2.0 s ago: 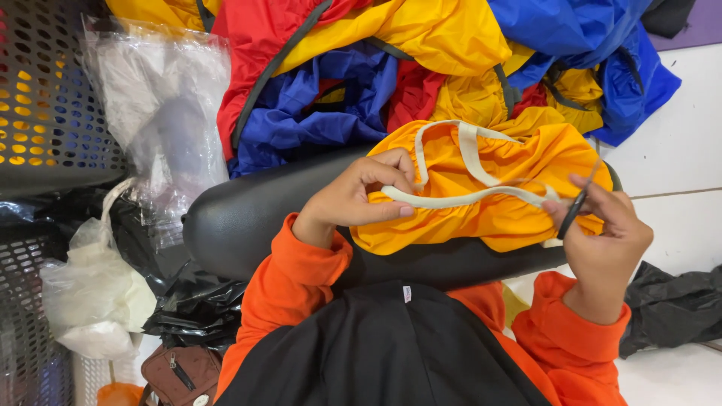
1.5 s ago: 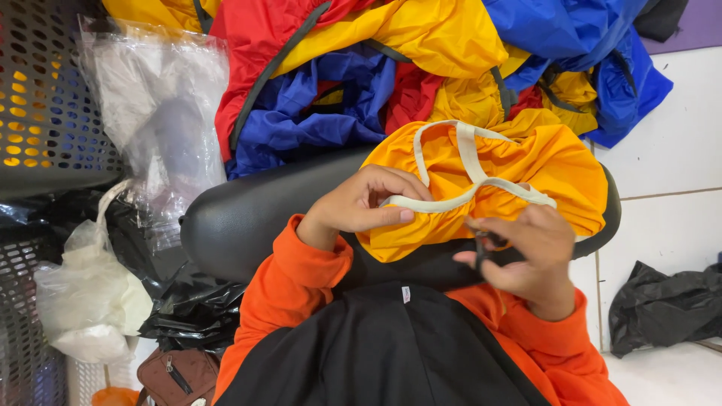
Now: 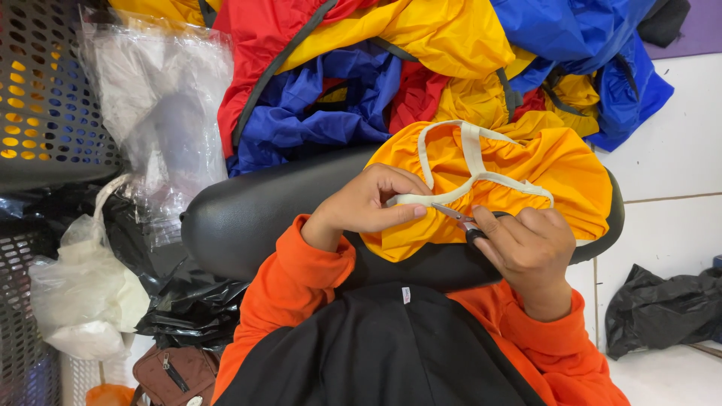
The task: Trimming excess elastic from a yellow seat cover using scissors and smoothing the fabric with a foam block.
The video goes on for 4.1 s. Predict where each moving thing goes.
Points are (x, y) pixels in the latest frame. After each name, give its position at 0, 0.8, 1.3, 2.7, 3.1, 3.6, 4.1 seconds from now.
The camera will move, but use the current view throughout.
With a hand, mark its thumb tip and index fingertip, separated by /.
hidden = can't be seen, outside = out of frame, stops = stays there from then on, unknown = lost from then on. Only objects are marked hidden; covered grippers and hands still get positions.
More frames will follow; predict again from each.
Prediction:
yellow seat cover with white elastic: (487, 186) (494, 188) (500, 187) (491, 199) (495, 201) (498, 201) (492, 199)
black-handled scissors: (467, 222) (482, 227) (482, 221) (472, 242) (474, 245) (504, 271) (512, 229)
left hand: (419, 211)/(429, 212) (411, 204)/(408, 216) (412, 205)/(409, 216) (402, 226)/(407, 190) (410, 214)/(424, 199) (384, 221)/(434, 186) (377, 219)/(431, 191)
right hand: (468, 230)/(474, 204) (476, 227)/(490, 210) (483, 234)/(492, 206) (465, 265)/(470, 229) (467, 270)/(472, 239) (493, 310)/(498, 264) (478, 250)/(499, 214)

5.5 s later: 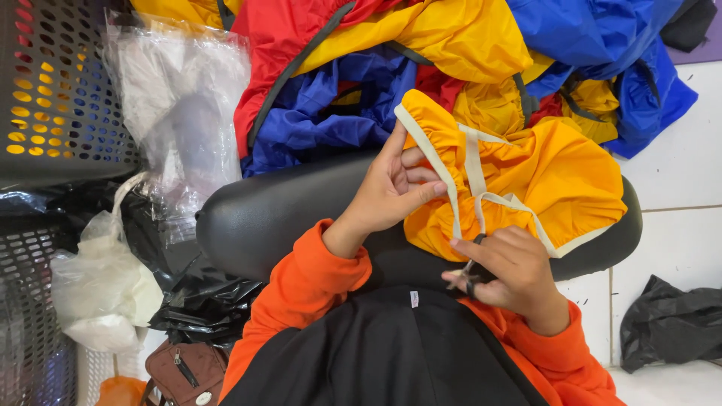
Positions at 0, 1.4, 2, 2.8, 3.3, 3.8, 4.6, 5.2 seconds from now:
yellow seat cover with white elastic: (510, 183) (514, 185) (514, 186) (516, 186) (504, 184) (494, 184) (490, 193) (520, 160)
black-handled scissors: (468, 272) (477, 238) (478, 240) (497, 245) (514, 207) (497, 209) (486, 142) (683, 250)
left hand: (441, 187)/(405, 109) (449, 219)/(426, 118) (452, 223)/(433, 123) (455, 226)/(441, 128) (374, 145)/(403, 134) (359, 117)/(371, 126) (424, 248)/(417, 257) (377, 152)/(382, 149)
right hand: (450, 267)/(453, 239) (455, 244)/(478, 224) (450, 257)/(480, 228) (462, 256)/(491, 231) (483, 211)/(512, 189) (476, 213)/(499, 192) (471, 151)/(484, 123) (679, 215)/(707, 229)

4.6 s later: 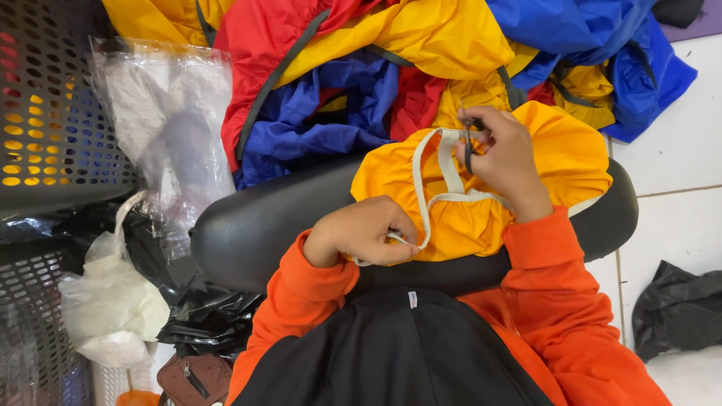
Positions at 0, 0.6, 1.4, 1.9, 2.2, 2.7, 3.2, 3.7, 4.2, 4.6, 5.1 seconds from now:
yellow seat cover with white elastic: (474, 186) (494, 152) (504, 187) (482, 172) (468, 203) (462, 187) (438, 171) (442, 192) (427, 189) (444, 183) (447, 216)
black-handled scissors: (468, 135) (668, 229) (716, 248) (677, 182) (684, 175) (662, 174) (488, 217) (540, 181) (501, 174) (580, 204) (548, 211)
left hand: (410, 246)/(405, 256) (353, 156)/(355, 153) (356, 193)/(327, 209) (326, 164)/(341, 162) (314, 161)/(327, 187) (312, 127)/(331, 126) (471, 248)/(475, 181) (432, 211)/(428, 183) (421, 199)/(429, 177) (420, 224)/(456, 217) (384, 222)/(413, 216)
right hand: (454, 146)/(464, 116) (662, 194)/(689, 207) outside (621, 206)/(634, 163) (639, 196)/(645, 157) (597, 181)/(633, 152) (456, 217)/(473, 194) (501, 178)/(532, 152) (473, 183)/(490, 147) (522, 194)/(575, 146) (542, 229)/(528, 173)

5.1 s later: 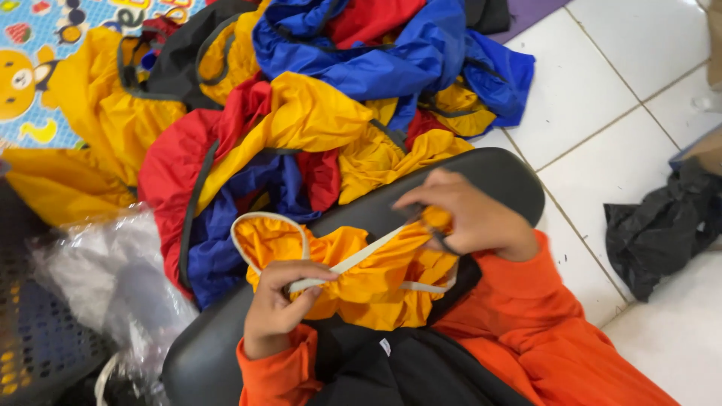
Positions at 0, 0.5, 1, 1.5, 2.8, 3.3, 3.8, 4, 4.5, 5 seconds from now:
yellow seat cover with white elastic: (359, 268) (338, 267) (319, 274) (330, 262) (337, 264) (327, 269) (330, 267) (330, 267) (328, 268) (323, 266)
black-handled scissors: (434, 229) (466, 202) (373, 255) (396, 283) (408, 255) (385, 254) (378, 258) (373, 257) (373, 255) (420, 236)
left hand: (311, 296)/(330, 281) (306, 273)/(312, 235) (311, 302)/(302, 223) (331, 266)/(330, 256) (337, 276)/(318, 276) (340, 276)/(326, 271) (347, 276)/(341, 262) (346, 273)/(343, 262) (345, 274)/(342, 264) (329, 275)/(333, 265)
right hand: (439, 245)/(404, 207) (434, 212)/(441, 187) (354, 269)/(351, 252) (382, 280)/(381, 270) (405, 239)/(385, 230) (403, 249)/(377, 230) (391, 245)/(364, 230) (386, 242)/(363, 229) (388, 243)/(361, 230) (387, 276)/(391, 201)

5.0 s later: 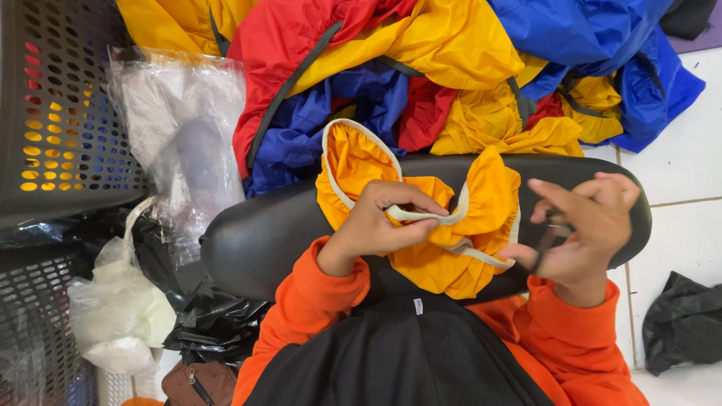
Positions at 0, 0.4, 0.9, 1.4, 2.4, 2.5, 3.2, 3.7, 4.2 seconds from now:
yellow seat cover with white elastic: (426, 214) (429, 218) (428, 202) (417, 204) (411, 208) (412, 209) (423, 204) (429, 201) (420, 200)
black-handled scissors: (549, 232) (503, 206) (558, 201) (528, 210) (499, 214) (505, 216) (576, 210) (563, 222) (513, 189)
left hand: (428, 226)/(438, 218) (415, 235)/(433, 243) (381, 167)/(397, 154) (439, 203)/(443, 185) (405, 208)/(431, 228) (404, 206)/(428, 221) (422, 194)/(424, 205) (423, 199)/(419, 210) (403, 161)/(423, 147)
right hand: (489, 254)/(529, 179) (471, 203)/(481, 160) (512, 186)/(543, 174) (487, 197)/(507, 185) (473, 221)/(479, 197) (476, 218)/(485, 201) (510, 199)/(556, 185) (533, 205)/(574, 202) (486, 179)/(515, 164)

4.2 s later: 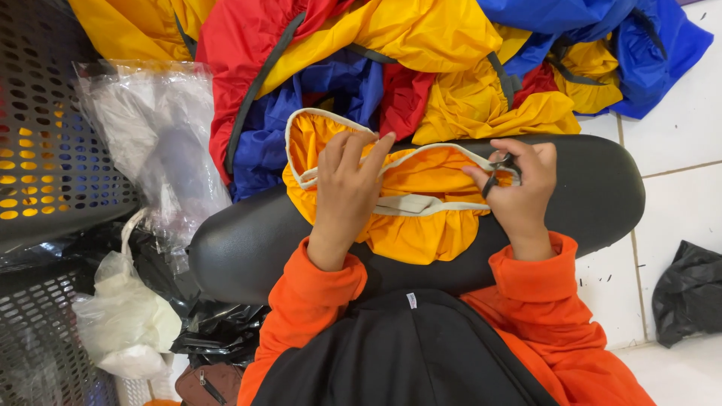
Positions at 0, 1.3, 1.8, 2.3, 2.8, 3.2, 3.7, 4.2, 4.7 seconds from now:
yellow seat cover with white elastic: (400, 192) (388, 191) (385, 192) (387, 186) stops
black-handled scissors: (496, 170) (494, 242) (495, 243) (470, 251) (462, 243) (461, 242) (482, 246) (463, 242) (457, 245)
left hand: (378, 154)/(395, 138) (424, 268)/(400, 247) (415, 265)/(398, 242) (416, 252)/(391, 235) (416, 248)/(395, 234) (416, 249)/(393, 234) (417, 249)/(395, 233) (417, 246)/(403, 231) (416, 249)/(408, 234)
right hand: (468, 163)/(496, 144) (452, 260)/(459, 231) (458, 266)/(493, 220) (458, 253)/(482, 232) (456, 247)/(475, 225) (455, 244)/(473, 223) (448, 268)/(478, 230) (454, 243)/(478, 224) (449, 243)/(465, 228)

